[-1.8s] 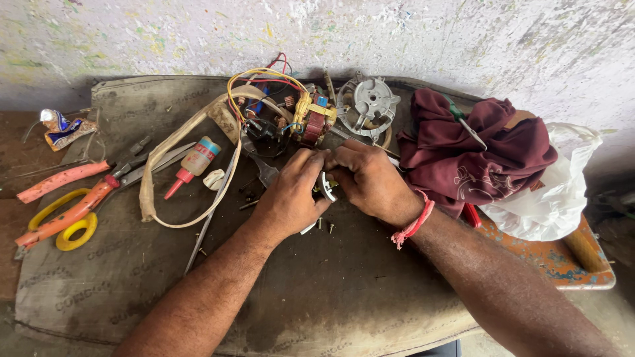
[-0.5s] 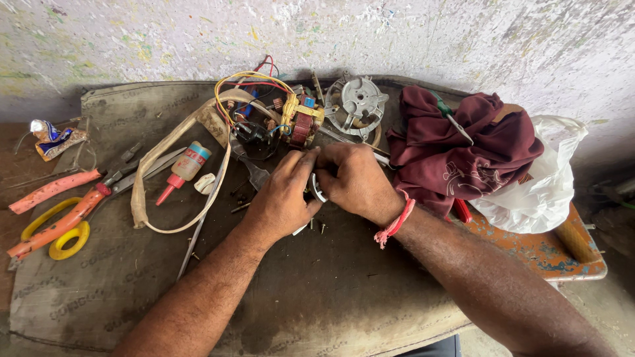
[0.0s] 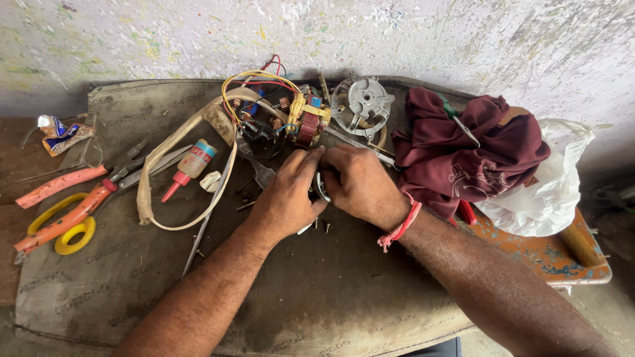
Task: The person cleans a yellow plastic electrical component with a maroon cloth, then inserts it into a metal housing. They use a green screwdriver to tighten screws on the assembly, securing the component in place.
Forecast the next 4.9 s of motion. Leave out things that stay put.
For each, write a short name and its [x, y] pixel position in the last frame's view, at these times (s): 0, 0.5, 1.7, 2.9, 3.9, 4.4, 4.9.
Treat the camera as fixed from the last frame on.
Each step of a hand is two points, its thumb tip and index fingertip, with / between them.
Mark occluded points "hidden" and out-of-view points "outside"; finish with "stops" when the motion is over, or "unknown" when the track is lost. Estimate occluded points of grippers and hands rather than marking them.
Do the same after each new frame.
metal housing with yellow plastic component: [322, 184] [321, 185] [335, 166] [333, 169] stops
green-handled screwdriver: [458, 121] [458, 121] [454, 114] [409, 103] [345, 112] [342, 116] [341, 121]
right hand: [328, 175]/[325, 164] [327, 183]/[323, 167] [467, 122]/[468, 119] [378, 138]/[370, 126] [328, 147]/[332, 108] [325, 151]/[325, 107] [325, 153]/[326, 127]

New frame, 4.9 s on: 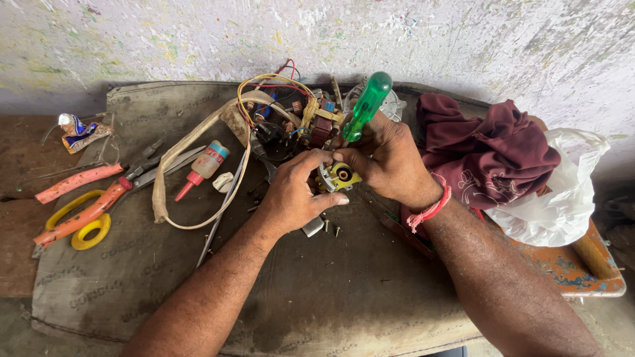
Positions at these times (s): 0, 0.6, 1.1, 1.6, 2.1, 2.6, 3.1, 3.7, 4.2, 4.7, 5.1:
metal housing with yellow plastic component: [342, 175] [342, 176] [339, 177] [340, 178] [339, 177] [340, 176] [342, 178] [346, 173] [353, 174] stops
green-handled screwdriver: [356, 124] [354, 124] [360, 133] [345, 125] [347, 126] [350, 124] [351, 122] [365, 118] [376, 120] [378, 127] [383, 123]
left hand: [346, 201]/[334, 160] [345, 200]/[333, 159] [346, 199]/[334, 160] [347, 199]/[332, 161] [346, 198]/[331, 160] [343, 177]/[335, 163] [333, 164]/[330, 157] [347, 195]/[341, 148] [348, 194]/[340, 150] [345, 196]/[337, 149] [346, 194]/[339, 142]
right hand: [339, 156]/[342, 130] [336, 155]/[341, 115] [327, 156]/[337, 149] [333, 158]/[334, 152] [332, 158]/[330, 151] [328, 159]/[335, 153] [328, 156]/[332, 147] [341, 138]/[353, 95] [353, 133]/[411, 52] [365, 130]/[396, 65] [369, 123]/[404, 51]

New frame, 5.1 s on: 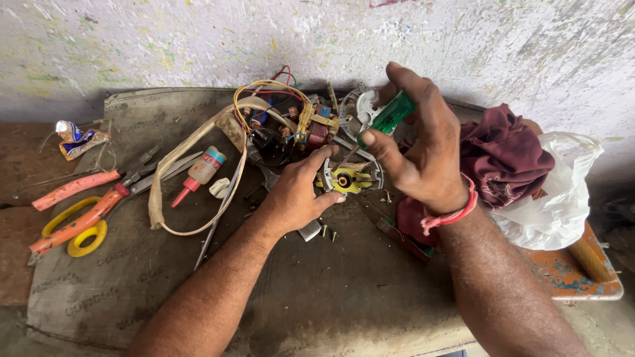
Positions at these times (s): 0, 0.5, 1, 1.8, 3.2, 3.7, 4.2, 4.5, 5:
right hand: [362, 129]/[393, 59] [379, 125]/[401, 67] [378, 127]/[407, 63] [384, 132]/[409, 65] [369, 131]/[404, 65] [358, 134]/[395, 75] [368, 137]/[385, 92] [370, 136]/[386, 97] [373, 136]/[376, 107]

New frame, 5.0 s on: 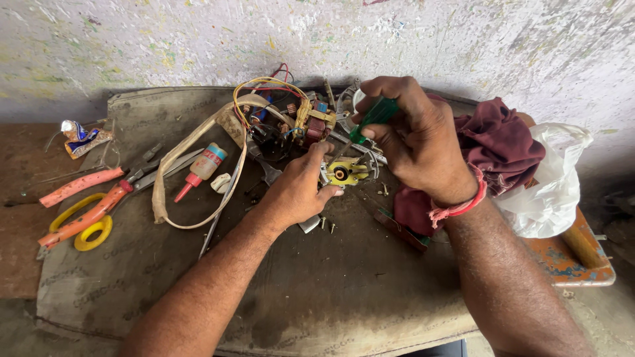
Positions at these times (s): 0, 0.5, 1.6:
right hand: [366, 128]/[368, 99] [384, 136]/[392, 106] [395, 170]/[406, 153]

